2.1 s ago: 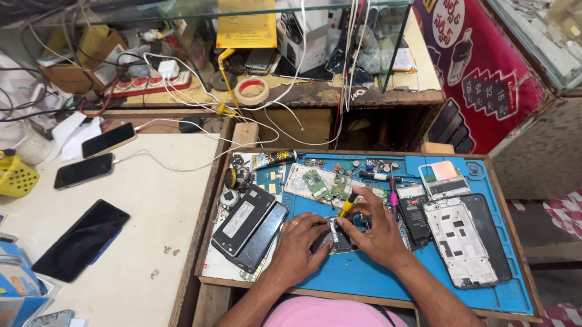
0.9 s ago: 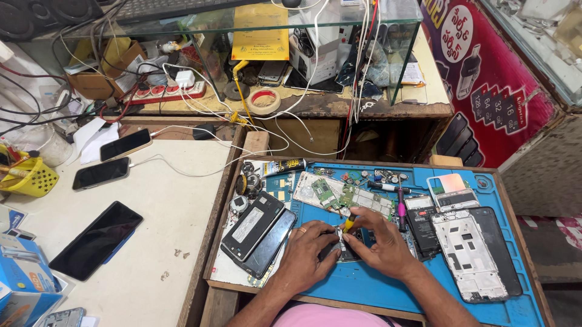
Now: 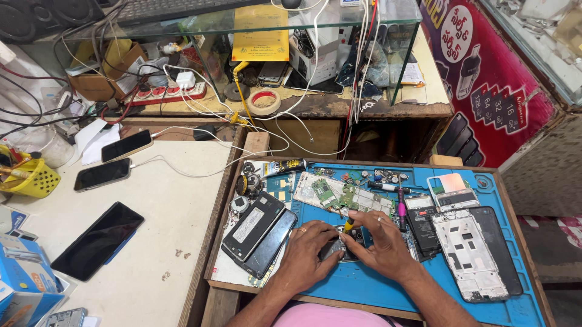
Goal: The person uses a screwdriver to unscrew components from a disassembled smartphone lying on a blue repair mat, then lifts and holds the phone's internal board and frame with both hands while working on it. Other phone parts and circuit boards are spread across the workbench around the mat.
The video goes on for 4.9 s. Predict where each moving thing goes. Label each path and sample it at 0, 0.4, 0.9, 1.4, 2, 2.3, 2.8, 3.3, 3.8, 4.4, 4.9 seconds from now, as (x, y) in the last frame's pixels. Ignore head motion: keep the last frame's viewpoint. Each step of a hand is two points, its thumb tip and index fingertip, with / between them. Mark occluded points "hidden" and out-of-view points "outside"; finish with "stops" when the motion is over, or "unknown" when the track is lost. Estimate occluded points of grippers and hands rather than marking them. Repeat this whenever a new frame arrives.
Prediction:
right hand: (344, 242)/(352, 213) (342, 241)/(351, 211) (346, 239)/(356, 206) (347, 234)/(362, 196) (346, 235)/(360, 198) (346, 237)/(357, 201) (344, 238)/(352, 209) (345, 238)/(353, 205) (348, 234)/(363, 200) (346, 237)/(354, 206) (346, 242)/(352, 211)

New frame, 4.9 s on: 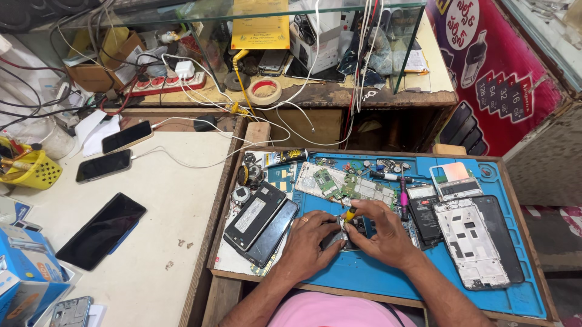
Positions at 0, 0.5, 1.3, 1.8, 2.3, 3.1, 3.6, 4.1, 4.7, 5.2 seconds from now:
right hand: (348, 231)/(353, 201) (344, 233)/(355, 203) (345, 232)/(352, 203) (344, 230)/(352, 198) (345, 229)/(353, 199) (348, 223)/(361, 190) (348, 224)/(360, 191) (347, 228)/(353, 197) stops

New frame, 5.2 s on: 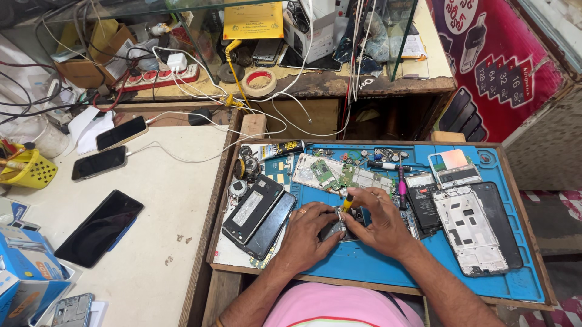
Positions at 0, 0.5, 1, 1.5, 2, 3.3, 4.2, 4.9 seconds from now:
right hand: (343, 220)/(350, 190) (346, 217)/(356, 184) (347, 216)/(358, 182) (345, 216)/(355, 181) (346, 214)/(357, 180) (344, 220)/(348, 189) (343, 222)/(351, 193) (347, 216)/(355, 182)

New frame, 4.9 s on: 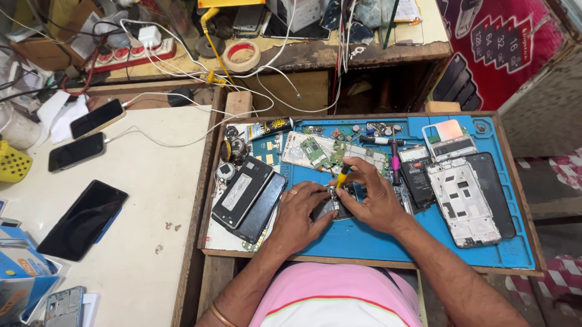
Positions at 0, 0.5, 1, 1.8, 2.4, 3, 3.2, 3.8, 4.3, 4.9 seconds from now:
yellow and black screwdriver: (342, 177) (343, 174) (343, 174) (347, 164) (350, 164) (352, 163) (344, 176) (352, 170) (348, 173) (346, 174)
right hand: (339, 194)/(347, 159) (339, 192)/(348, 155) (339, 191)/(348, 154) (336, 187)/(356, 140) (339, 184)/(359, 140) (342, 182)/(362, 140) (340, 192)/(351, 155) (345, 187)/(361, 149) (342, 190)/(355, 152) (340, 193)/(353, 156)

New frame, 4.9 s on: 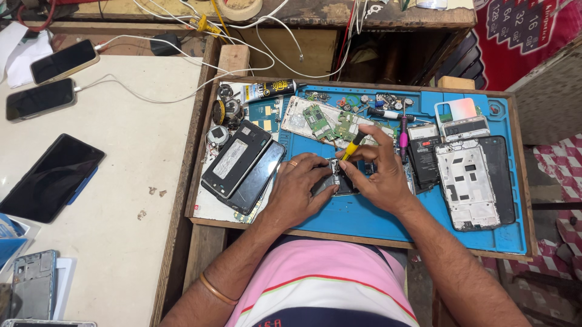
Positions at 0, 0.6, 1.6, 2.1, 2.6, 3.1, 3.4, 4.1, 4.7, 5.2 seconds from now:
yellow and black screwdriver: (351, 148) (346, 156) (349, 150) (356, 146) (370, 137) (371, 153) (372, 158) (357, 166) (341, 180) (341, 175)
left hand: (335, 191)/(329, 172) (334, 191)/(331, 170) (335, 190)/(329, 171) (335, 189)/(330, 172) (334, 200)/(330, 192) (330, 201)/(328, 177) (332, 198)/(325, 165) stops
right hand: (342, 167)/(361, 129) (339, 172)/(353, 140) (342, 169)/(359, 133) (346, 166)/(369, 124) (356, 155)/(386, 115) (362, 173)/(385, 130) (361, 177)/(387, 135) (348, 183)/(370, 148) (332, 191)/(342, 172) (338, 187)/(346, 163)

